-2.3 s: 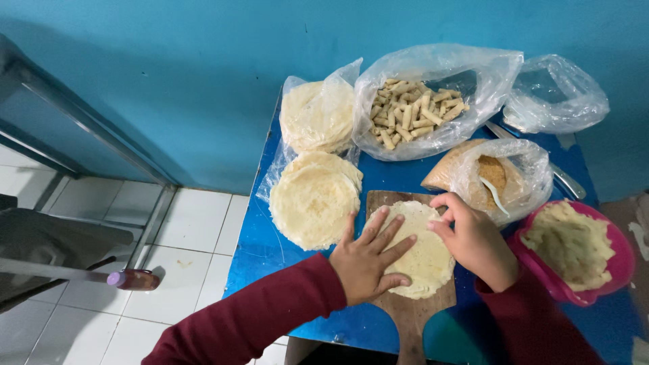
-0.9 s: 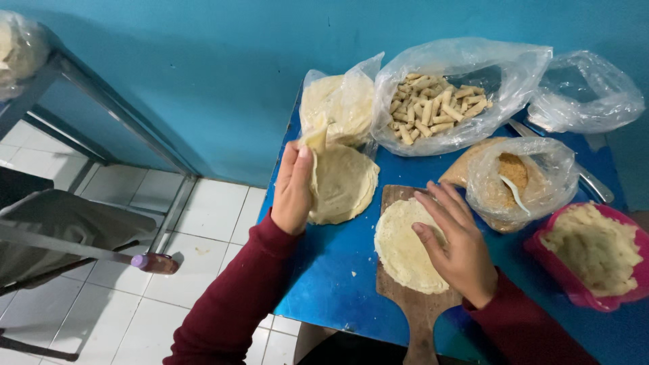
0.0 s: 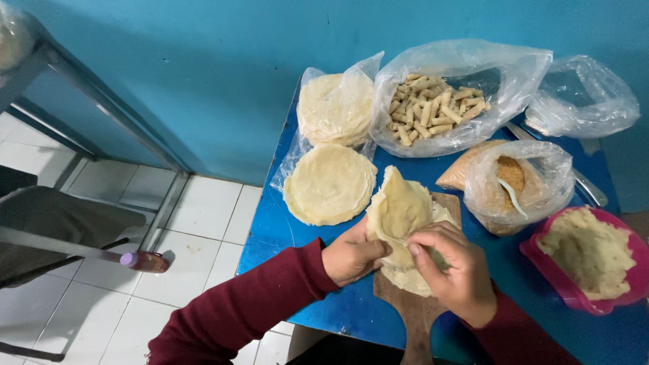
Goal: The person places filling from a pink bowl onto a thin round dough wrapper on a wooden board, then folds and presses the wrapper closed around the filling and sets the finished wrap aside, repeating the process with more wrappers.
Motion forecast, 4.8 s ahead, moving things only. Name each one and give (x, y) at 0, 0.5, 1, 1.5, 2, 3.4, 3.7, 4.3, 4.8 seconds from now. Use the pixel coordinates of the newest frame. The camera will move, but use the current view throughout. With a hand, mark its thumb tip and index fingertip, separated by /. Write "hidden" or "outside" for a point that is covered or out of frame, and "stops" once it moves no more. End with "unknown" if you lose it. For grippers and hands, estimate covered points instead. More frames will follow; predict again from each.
bunch of thin round dough wrappers: (400, 211) (398, 213) (406, 230) (407, 243) (399, 237) (363, 189) (382, 200) (386, 206) (399, 228)
thin round dough wrapper: hidden hidden hidden hidden (462, 216) (418, 237) (418, 275) stops
left hand: (388, 254)/(403, 199) (387, 262)/(401, 198) (387, 274)/(412, 215) (389, 277)/(416, 227) (360, 258)/(398, 210) (338, 193)/(361, 169) (358, 212)/(384, 183) (374, 241)/(389, 186) (394, 257)/(408, 205)
right hand: (410, 249)/(408, 239) (399, 260)/(400, 249) (436, 227)/(435, 227) (418, 244)/(419, 229) (478, 223)/(459, 199) (390, 280)/(386, 241) (409, 272)/(407, 249) (405, 248)/(400, 235) (443, 209)/(431, 210)

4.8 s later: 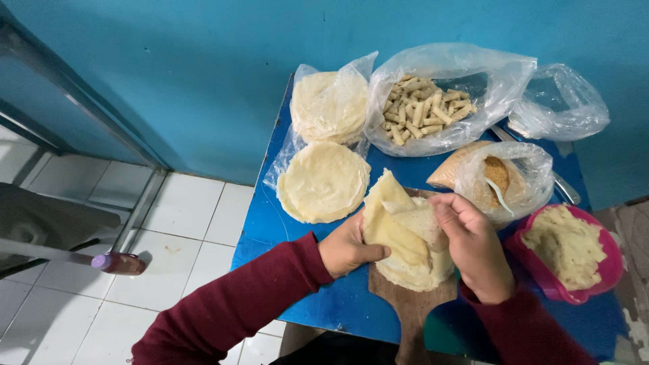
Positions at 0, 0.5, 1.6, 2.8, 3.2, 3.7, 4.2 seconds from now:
bunch of thin round dough wrappers: (393, 225) (392, 236) (394, 229) (344, 178) (347, 181) (361, 188) (374, 195)
thin round dough wrapper: hidden hidden (430, 218) (411, 235) (410, 233) (403, 245) (403, 245)
left hand: (389, 254)/(401, 203) (382, 216)/(404, 211) (378, 212)/(402, 201) (316, 165)/(335, 153) (322, 166)/(338, 155) (334, 174)/(354, 163) (348, 185)/(377, 177)
right hand: (435, 206)/(423, 208) (426, 229)/(422, 226) (448, 217)/(428, 199) (395, 256)/(391, 242) (385, 275)/(386, 256) (431, 250)/(432, 232) (397, 253)/(401, 239)

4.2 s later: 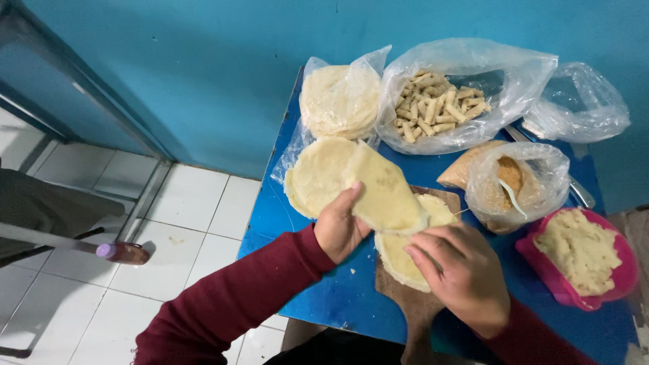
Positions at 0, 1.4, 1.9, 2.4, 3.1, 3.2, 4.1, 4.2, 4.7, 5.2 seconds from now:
bunch of thin round dough wrappers: (383, 193) (399, 207) (409, 232) (400, 230) (356, 193) (352, 189) (356, 184) (356, 184) (367, 187) (387, 194)
thin round dough wrapper: hidden hidden (433, 198) (475, 202) (561, 167) (565, 164) (418, 233) (417, 234) (414, 252) (414, 252)
left hand: (357, 181)/(386, 175) (396, 230)/(407, 196) (387, 219)/(405, 208) (375, 204)/(397, 194) (333, 165)/(357, 155) (329, 164)/(351, 153) (335, 165)/(352, 153) (335, 165)/(353, 153) (345, 170)/(364, 158) (370, 208)/(386, 174)
right hand: (405, 253)/(411, 239) (404, 255)/(412, 224) (461, 199)/(439, 198) (525, 190)/(499, 177) (629, 151)/(597, 126) (605, 156)/(581, 134) (415, 277)/(401, 247) (411, 280)/(401, 247) (407, 243)/(409, 204) (392, 230)/(394, 213)

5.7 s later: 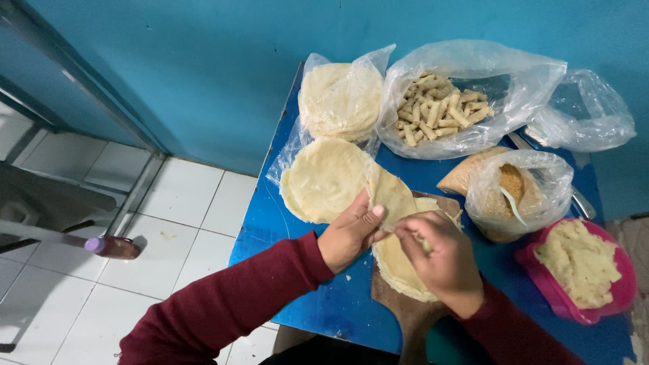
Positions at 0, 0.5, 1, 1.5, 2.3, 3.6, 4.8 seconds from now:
bunch of thin round dough wrappers: (391, 199) (397, 206) (417, 211) (430, 253) (433, 318) (286, 262) (429, 249)
left hand: (380, 209)/(389, 179) (388, 220)/(401, 196) (383, 214)/(394, 188) (372, 235)/(396, 231) (412, 299)/(412, 262) (260, 260)/(259, 219) (404, 233)/(379, 172)
right hand: (399, 233)/(401, 224) (409, 218)/(415, 206) (456, 192)/(437, 199) (480, 227)/(440, 219) (484, 308)/(446, 270) (583, 214)/(547, 198) (449, 244)/(451, 201)

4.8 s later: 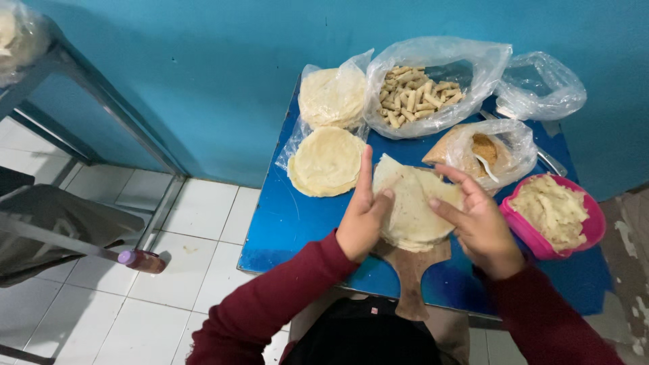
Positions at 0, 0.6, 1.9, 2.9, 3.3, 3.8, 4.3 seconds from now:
thin round dough wrapper: (327, 161) (327, 161) (327, 161) (331, 160) (329, 160) (334, 163) (315, 147)
left hand: (392, 195)/(367, 146) (391, 217)/(373, 157) (409, 226)/(422, 202) (352, 178)/(342, 165) (353, 179)/(348, 172) (324, 139)/(322, 139) (295, 129)/(313, 123)
right hand: (433, 203)/(434, 170) (425, 206)/(434, 169) (438, 244)/(418, 227) (408, 219)/(407, 179) (411, 222)/(407, 186) stops

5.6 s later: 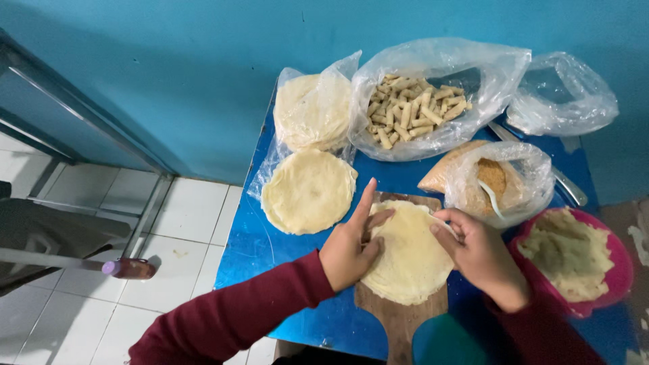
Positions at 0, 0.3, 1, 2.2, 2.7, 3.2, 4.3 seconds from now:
left hand: (377, 245)/(367, 181) (371, 243)/(373, 184) (402, 277)/(393, 220) (375, 233)/(383, 226) (372, 245)/(378, 241) (374, 225)/(370, 211) (385, 223)/(383, 202)
right hand: (433, 232)/(435, 221) (422, 233)/(426, 221) (390, 254)/(397, 208) (426, 240)/(426, 234) (428, 242)/(427, 222) (418, 235)/(430, 223) (425, 229)/(434, 213)

